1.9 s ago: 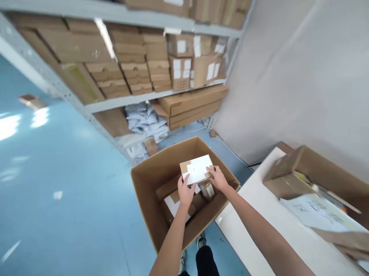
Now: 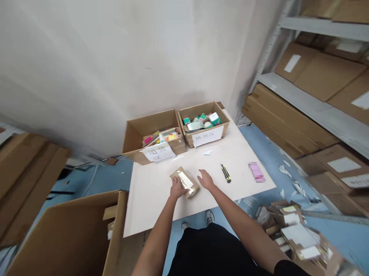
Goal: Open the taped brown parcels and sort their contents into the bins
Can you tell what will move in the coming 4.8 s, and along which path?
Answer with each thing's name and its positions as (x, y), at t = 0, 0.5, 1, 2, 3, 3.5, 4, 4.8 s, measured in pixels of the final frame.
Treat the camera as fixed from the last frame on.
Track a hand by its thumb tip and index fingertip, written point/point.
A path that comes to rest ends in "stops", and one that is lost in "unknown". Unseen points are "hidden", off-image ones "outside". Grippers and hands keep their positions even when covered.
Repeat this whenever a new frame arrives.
black and yellow utility knife: (226, 173) (225, 170) (214, 171) (189, 182) (208, 172) (208, 172) (209, 176) (208, 177)
small brown parcel with white label: (185, 182) (185, 180) (186, 181) (184, 181) (191, 178) (189, 178) (189, 177) (192, 178)
left hand: (188, 190)/(179, 176) (184, 189)/(179, 173) (185, 191)/(182, 174) (183, 191)/(183, 175) (193, 186)/(185, 178) (192, 181)/(190, 173) (192, 181)/(190, 173) (189, 180)/(186, 171)
right hand: (199, 176)/(199, 171) (225, 173)/(227, 167) (210, 176)/(211, 171) (184, 191)/(186, 181) (200, 176)/(207, 173) (205, 170)/(208, 171) (204, 171)/(208, 176) (202, 177)/(206, 179)

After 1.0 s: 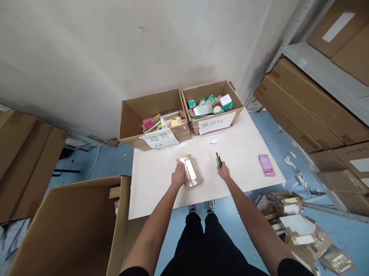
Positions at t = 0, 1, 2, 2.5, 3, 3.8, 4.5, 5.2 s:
black and yellow utility knife: (219, 162) (193, 172) (213, 163) (213, 163) (214, 166) (212, 167) (221, 164) (218, 167)
small brown parcel with white label: (190, 171) (188, 171) (194, 168) (193, 168) (193, 167) (196, 168) (203, 169) (197, 171)
left hand: (188, 181)/(185, 163) (186, 181)/(187, 165) (197, 176)/(188, 168) (196, 172)/(194, 163) (196, 172)/(194, 163) (193, 170)/(189, 160) (197, 179)/(201, 164) (196, 179)/(194, 169)
right hand: (215, 167)/(216, 161) (188, 182)/(189, 172) (205, 166)/(212, 163) (210, 162)/(213, 162) (209, 162)/(213, 167) (207, 168)/(211, 170) (214, 168)/(220, 166) (215, 162)/(216, 168)

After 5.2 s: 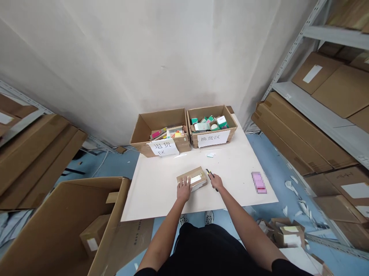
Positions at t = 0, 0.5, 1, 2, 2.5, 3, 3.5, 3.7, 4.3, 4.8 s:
black and yellow utility knife: (212, 179) (211, 177) (211, 178) (209, 175) (209, 176) (192, 180) (174, 185) (173, 185) (171, 171) (174, 178)
small brown parcel with white label: (192, 180) (193, 181) (193, 181) (193, 181) (198, 183) (187, 181) (166, 181) (167, 180) (172, 181) (172, 180)
left hand: (190, 187)/(190, 178) (190, 188)/(190, 179) (190, 189)/(191, 180) (190, 188)/(189, 181) (194, 191)/(195, 183) (179, 198)/(182, 183) (159, 185)/(160, 176) (164, 186)/(165, 171) (171, 190)/(170, 173) (170, 189)/(169, 173)
right hand: (209, 173)/(210, 179) (207, 174)/(209, 180) (206, 175)/(210, 181) (202, 177)/(208, 177) (207, 170)/(207, 174) unknown

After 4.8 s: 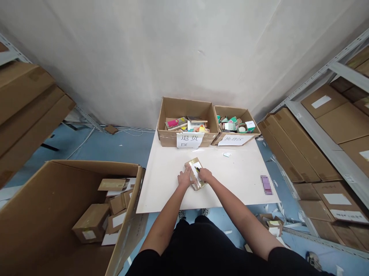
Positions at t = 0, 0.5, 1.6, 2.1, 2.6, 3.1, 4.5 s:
black and yellow utility knife: (199, 172) (208, 188) (218, 169) (221, 186) (221, 191) hidden (226, 182)
small brown parcel with white label: (195, 174) (197, 174) (200, 175) (202, 175) (201, 174) (202, 173) (206, 169)
left hand: (194, 183)/(192, 166) (194, 182)/(192, 166) (203, 188)/(198, 175) (203, 180)/(203, 170) (204, 181)/(202, 171) (196, 173)/(195, 166) (208, 173)/(208, 165)
right hand: (199, 175)/(199, 174) (210, 192)/(210, 192) (212, 171)/(216, 171) (218, 178)/(219, 184) (217, 184)/(219, 190) unknown

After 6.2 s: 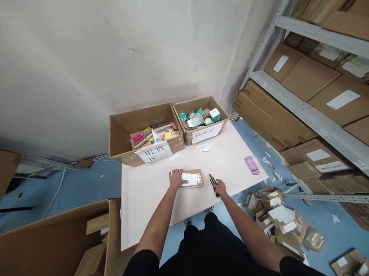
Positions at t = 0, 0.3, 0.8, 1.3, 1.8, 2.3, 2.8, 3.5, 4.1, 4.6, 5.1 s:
black and yellow utility knife: (214, 185) (215, 177) (217, 171) stops
small brown parcel with white label: (189, 179) (190, 182) (197, 185) (198, 185) (199, 185) (200, 185) (201, 186) (199, 185) (199, 178) stops
clear plastic pouch with yellow strip: hidden hidden hidden hidden hidden (199, 185) (199, 185) (199, 185) (197, 176) stops
left hand: (188, 181)/(183, 170) (189, 183)/(180, 178) (196, 185)/(186, 184) (199, 184)/(188, 180) (194, 183)/(189, 179) (194, 182)/(189, 179) (189, 187)/(189, 183) (204, 206)/(202, 202) (204, 193)/(204, 193) (204, 194)/(204, 194) (206, 196)/(203, 194)
right hand: (214, 183)/(215, 180) (215, 176)/(215, 173) (202, 180)/(207, 171) (199, 179)/(202, 168) (199, 179)/(202, 167) (201, 181)/(201, 170) (209, 180)/(204, 172) (203, 177)/(199, 165) (197, 181)/(194, 170) (195, 183)/(194, 167) (197, 181)/(196, 168)

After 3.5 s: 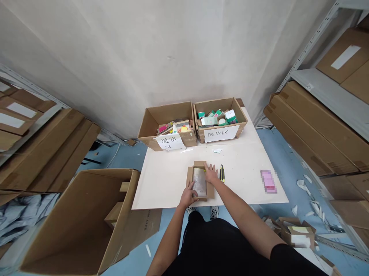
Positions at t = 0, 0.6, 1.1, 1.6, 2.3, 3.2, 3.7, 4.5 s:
small brown parcel with white label: (199, 182) (201, 175) (200, 175) (202, 177) (198, 175) (198, 177) (191, 173) (163, 171)
clear plastic pouch with yellow strip: (199, 182) (200, 172) (201, 173) (202, 175) hidden (199, 176) (191, 170) (196, 174)
left hand: (198, 201)/(197, 197) (201, 190)/(201, 190) (201, 191)/(201, 191) (202, 194)/(200, 191) (197, 184)/(191, 173) (192, 186)/(187, 177) (186, 183)/(178, 176) (166, 176)/(165, 169)
right hand: (206, 176)/(204, 163) (198, 177)/(199, 166) (196, 179)/(199, 163) (198, 177)/(201, 165) (203, 177)/(206, 167) (200, 176)/(202, 165) (193, 179)/(190, 165) (201, 173)/(203, 163)

